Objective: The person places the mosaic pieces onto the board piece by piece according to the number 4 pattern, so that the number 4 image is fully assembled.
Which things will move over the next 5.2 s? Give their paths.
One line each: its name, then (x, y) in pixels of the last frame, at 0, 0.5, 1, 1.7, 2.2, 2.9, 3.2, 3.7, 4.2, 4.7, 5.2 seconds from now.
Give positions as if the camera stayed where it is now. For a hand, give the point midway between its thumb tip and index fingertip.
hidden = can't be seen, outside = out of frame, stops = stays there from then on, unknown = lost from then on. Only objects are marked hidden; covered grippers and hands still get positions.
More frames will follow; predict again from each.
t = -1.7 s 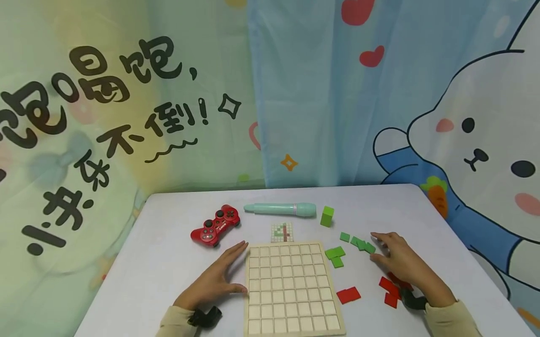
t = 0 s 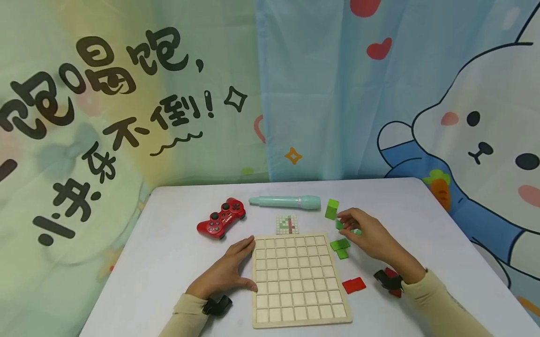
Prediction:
teal-green square tile: (339, 225) (304, 238) stops
teal-green square tile: (366, 237) (366, 237) (366, 237) (366, 237) (367, 237) (367, 238) (369, 236) (319, 242) (297, 250) stops
right hand: (343, 224) (308, 237) (305, 243) (367, 218) (371, 233) (372, 237) (371, 235) (324, 242) (301, 250) (298, 251) (302, 246)

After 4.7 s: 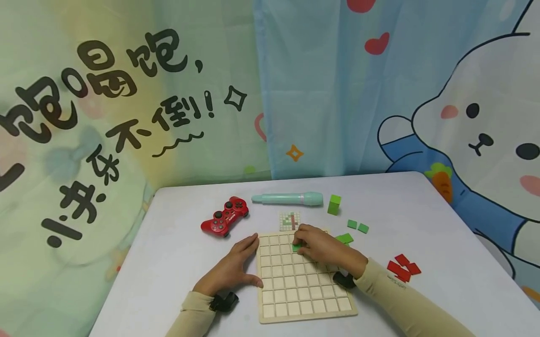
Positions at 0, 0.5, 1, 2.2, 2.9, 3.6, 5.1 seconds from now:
lime-green square tile: (347, 238) (347, 238) (347, 238) (347, 238) (349, 241) (353, 236) (284, 257)
right hand: (301, 247) (304, 242) (360, 226) (350, 241) (352, 240) (355, 236) (288, 256)

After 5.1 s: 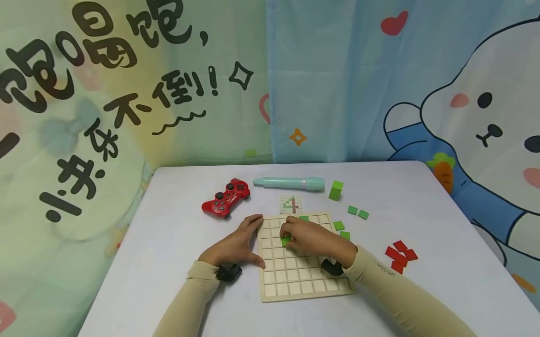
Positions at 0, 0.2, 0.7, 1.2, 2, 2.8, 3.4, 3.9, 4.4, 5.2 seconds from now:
lime-green square tile: (345, 235) (345, 235) (345, 235) (345, 235) (346, 235) (346, 234) (310, 235) (282, 254) (278, 254) (277, 254)
right hand: (289, 240) (291, 241) (291, 239) (352, 217) (351, 235) (350, 233) (315, 235) (287, 253) stops

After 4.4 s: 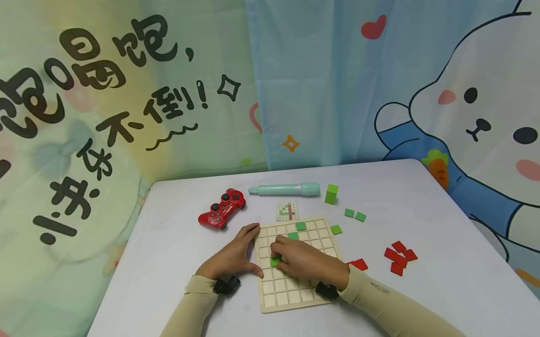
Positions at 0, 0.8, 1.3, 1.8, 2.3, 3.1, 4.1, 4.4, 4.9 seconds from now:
teal-green square tile: (360, 216) (360, 216) (360, 216) (360, 216) (362, 218) (310, 247) (279, 271) stops
right hand: (281, 260) (283, 259) (346, 209) (365, 214) (364, 216) (315, 246) (284, 270) (283, 270) (339, 226)

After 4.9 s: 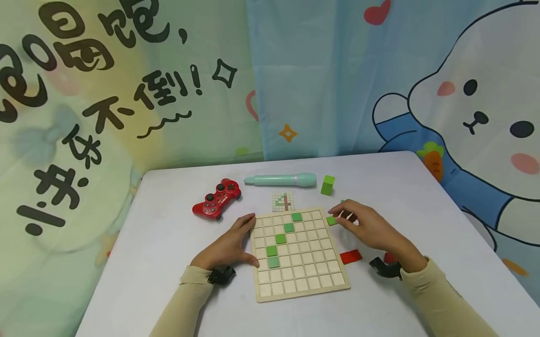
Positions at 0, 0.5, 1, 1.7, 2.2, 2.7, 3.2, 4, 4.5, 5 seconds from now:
lime-green square tile: (332, 221) (332, 221) (334, 223) (288, 255) (284, 260) stops
right hand: (336, 218) (336, 221) (337, 223) (294, 254) (290, 259) (289, 261) (305, 231) (350, 202) (350, 204) (343, 200)

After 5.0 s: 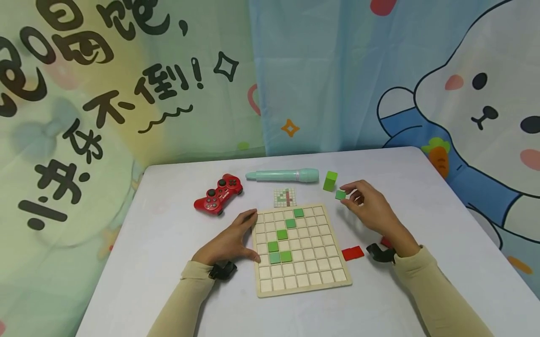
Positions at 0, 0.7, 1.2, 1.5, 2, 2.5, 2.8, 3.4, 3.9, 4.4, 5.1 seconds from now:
teal-green square tile: (341, 195) (304, 243) (298, 255) stops
red square tile: (407, 243) (407, 243) (407, 243) (407, 243) (407, 243) (407, 243) (407, 243) (411, 239) (346, 220) (308, 221) (302, 222)
right hand: (346, 196) (311, 243) (306, 253) (304, 254) (336, 233) (421, 235) (415, 240) (415, 239) (354, 223) (315, 222) (311, 221)

